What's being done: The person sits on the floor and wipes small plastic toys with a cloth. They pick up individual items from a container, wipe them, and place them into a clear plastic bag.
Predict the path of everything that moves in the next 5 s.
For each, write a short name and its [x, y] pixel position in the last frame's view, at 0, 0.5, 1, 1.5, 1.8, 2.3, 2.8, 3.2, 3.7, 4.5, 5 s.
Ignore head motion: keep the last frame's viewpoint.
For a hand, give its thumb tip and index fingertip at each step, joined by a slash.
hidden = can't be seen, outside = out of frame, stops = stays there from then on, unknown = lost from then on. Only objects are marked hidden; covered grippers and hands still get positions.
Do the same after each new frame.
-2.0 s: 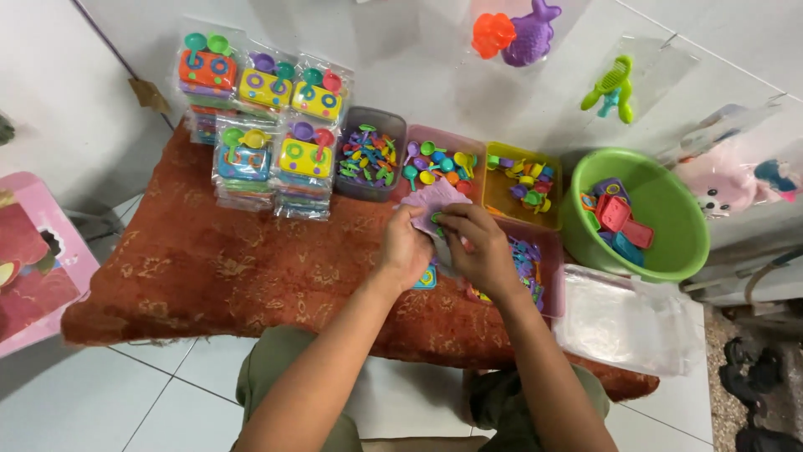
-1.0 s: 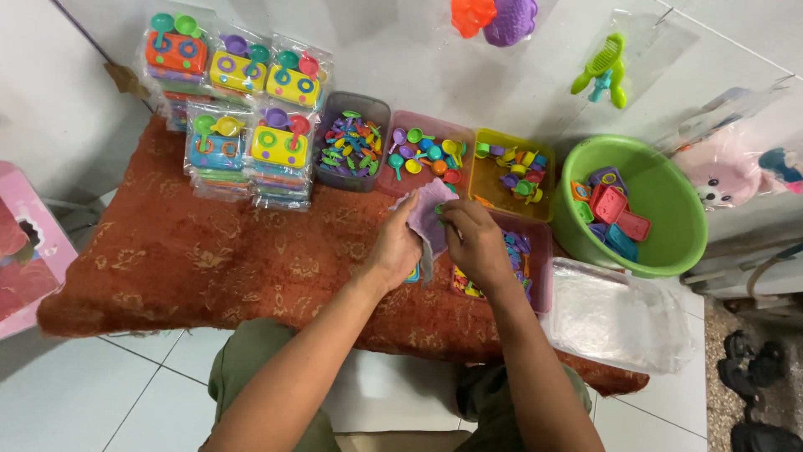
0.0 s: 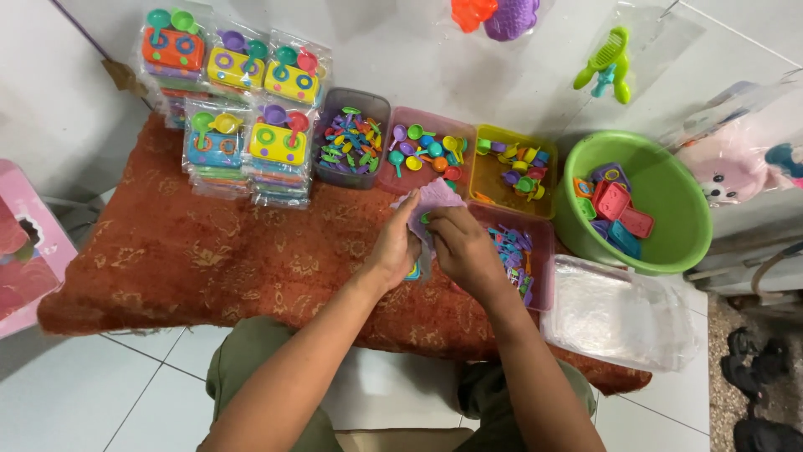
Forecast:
pair of small green toy pieces: [425, 218] [444, 208] [424, 221] [439, 210] [427, 217] [434, 213] [421, 219] [424, 216] [433, 217] [439, 223] [443, 227]
left hand: [417, 194]/[432, 195] [422, 191]/[442, 192] [419, 194]/[434, 194] [424, 190]/[438, 187] [419, 193]/[432, 192] [422, 192]/[437, 192] [420, 192]/[435, 193] [423, 194]/[436, 195] [425, 205]/[430, 203] [450, 207]/[438, 222] [446, 209]/[441, 206]
right hand: [434, 229]/[428, 231] [450, 216]/[445, 217] [434, 230]/[428, 232] [446, 221]/[441, 220] [433, 226]/[428, 224] [441, 224]/[435, 223] [430, 226]/[422, 230] [433, 225]/[426, 226] [446, 209]/[447, 202] [443, 216]/[443, 208] [446, 213]/[440, 211]

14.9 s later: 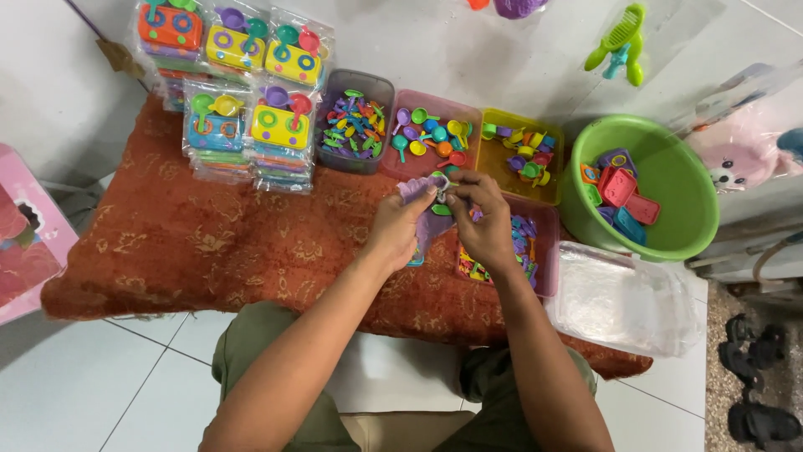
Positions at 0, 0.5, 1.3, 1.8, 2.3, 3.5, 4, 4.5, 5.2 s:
purple cloth: [428, 211] [428, 211] [429, 211] [431, 208] [424, 208] [427, 206] [399, 186] [349, 159] [254, 127]
pair of small green toy pieces: [440, 207] [439, 207] [439, 206] [441, 201] [431, 200] [437, 200] [437, 210] [404, 229] [404, 229]
left hand: [445, 181]/[440, 193] [439, 183]/[438, 194] [437, 182]/[437, 191] [435, 178]/[435, 190] [422, 181]/[425, 184] [424, 177]/[430, 184] [388, 161]/[386, 163] [317, 139]/[326, 139] [219, 123]/[236, 122]
right hand: [449, 196]/[445, 195] [449, 195]/[446, 194] [450, 195]/[445, 194] [469, 185]/[468, 183] [437, 202]/[429, 198] [441, 205]/[440, 203] [441, 215]/[444, 207] [433, 213]/[433, 205] [374, 142]/[380, 134]

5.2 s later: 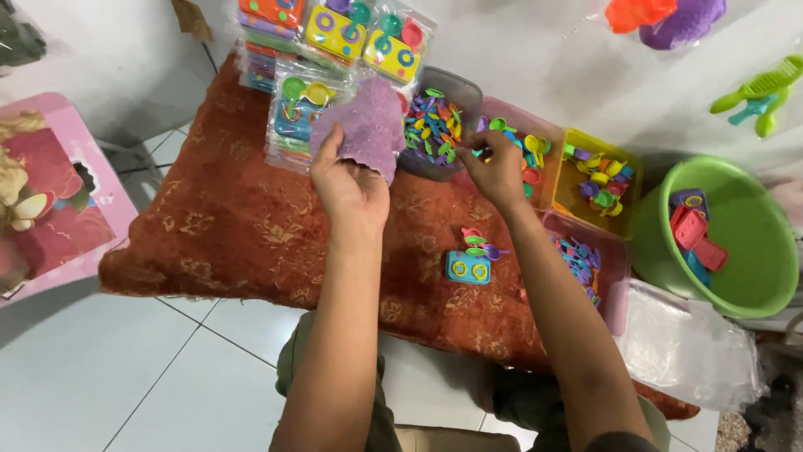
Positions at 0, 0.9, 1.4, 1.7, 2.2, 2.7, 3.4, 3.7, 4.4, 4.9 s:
purple cloth: [365, 128] [348, 125] [355, 125] [356, 126] [358, 124] [362, 127] [376, 129] [455, 164] [515, 212] [527, 220]
small green toy piece: hidden hidden hidden hidden hidden hidden [453, 118] [482, 159] [540, 212] [554, 211]
left hand: [334, 120]/[345, 119] [318, 117]/[335, 116] [322, 118]/[341, 119] [324, 118]/[343, 118] [326, 119]/[345, 118] [331, 117]/[348, 116] [355, 124]/[364, 120] [456, 155]/[453, 153] [533, 212]/[532, 211] [533, 205]/[528, 219]
right hand: [461, 152]/[470, 144] [428, 130]/[423, 124] [428, 129]/[423, 123] [444, 161]/[439, 144] [427, 119]/[429, 110] [432, 158]/[431, 146] [453, 117]/[460, 108] [488, 156]/[497, 143] [538, 221]/[542, 218] [560, 222]/[555, 220]

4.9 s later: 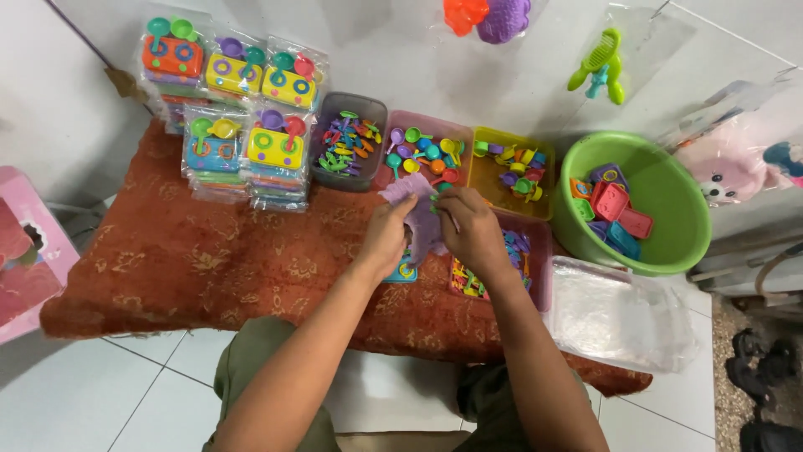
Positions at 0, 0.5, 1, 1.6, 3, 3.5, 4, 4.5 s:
small green toy piece: [434, 198] [419, 211] [421, 203] [433, 196] [415, 206] [429, 197] [414, 208] [427, 201]
right hand: [442, 208]/[437, 207] [429, 216]/[423, 214] [430, 214]/[424, 213] [441, 208]/[434, 207] [425, 218]/[419, 218] [437, 205]/[432, 208] [424, 220]/[419, 222] [436, 210]/[431, 215]

